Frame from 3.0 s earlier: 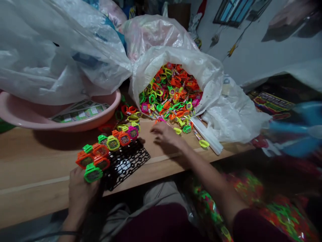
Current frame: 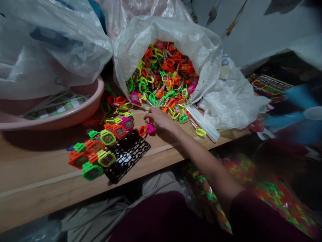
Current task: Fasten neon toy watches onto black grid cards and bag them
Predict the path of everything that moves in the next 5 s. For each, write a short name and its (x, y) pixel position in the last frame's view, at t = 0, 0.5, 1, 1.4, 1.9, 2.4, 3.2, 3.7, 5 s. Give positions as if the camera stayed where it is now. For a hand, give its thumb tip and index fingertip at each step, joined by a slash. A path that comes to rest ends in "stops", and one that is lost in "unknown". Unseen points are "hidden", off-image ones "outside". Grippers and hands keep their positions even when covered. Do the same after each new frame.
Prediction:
pink toy watch: (150, 128) (150, 128) (148, 116) (153, 114) (124, 143) (113, 152) (115, 153) hidden hidden
orange toy watch: (143, 131) (143, 131) (158, 114) (156, 118) (155, 122) (155, 122) (131, 142) (123, 153) hidden
orange toy watch: hidden hidden hidden (171, 125) (171, 125) (171, 125) (171, 125) (171, 125) (123, 150)

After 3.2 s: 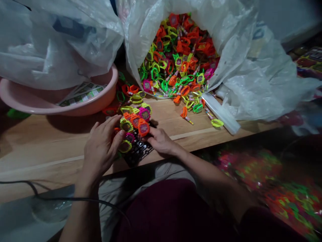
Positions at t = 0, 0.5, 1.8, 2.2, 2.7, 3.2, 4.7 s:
orange toy watch: (143, 128) (137, 138) hidden hidden hidden hidden hidden
orange toy watch: (184, 113) (184, 113) (137, 135) hidden hidden hidden hidden
green toy watch: (198, 108) (198, 108) (198, 108) (198, 108) (198, 108) (198, 108) (141, 140)
left hand: (124, 131)/(124, 117) (133, 130)/(132, 113) (135, 131)/(133, 114) (133, 130)/(131, 114) (134, 128)/(131, 115) (133, 125)/(129, 112) (136, 127)/(134, 113)
right hand: (146, 138)/(139, 137) (146, 146)/(135, 143) (143, 144)/(135, 139) (193, 103)/(186, 98) (188, 109)/(184, 109) (180, 120)/(176, 122) (149, 146)/(140, 145)

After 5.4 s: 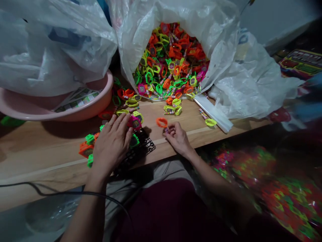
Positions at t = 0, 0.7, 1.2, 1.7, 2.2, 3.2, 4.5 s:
orange toy watch: (162, 122) (138, 133) (140, 134) (140, 134) hidden hidden hidden
yellow toy watch: (169, 110) (169, 110) (169, 110) (162, 116) (150, 127) (142, 125) (142, 125)
yellow toy watch: (178, 110) (178, 110) (178, 110) (178, 110) (178, 110) (178, 110) (170, 111)
left hand: (133, 128)/(128, 115) (130, 133)/(132, 115) (137, 128)/(141, 124) (139, 127)/(140, 123) (139, 127)/(137, 119) (143, 125)/(138, 111) (143, 119)/(139, 109)
right hand: (165, 134)/(166, 127) (145, 143)/(139, 145) (166, 114)/(165, 113) unknown

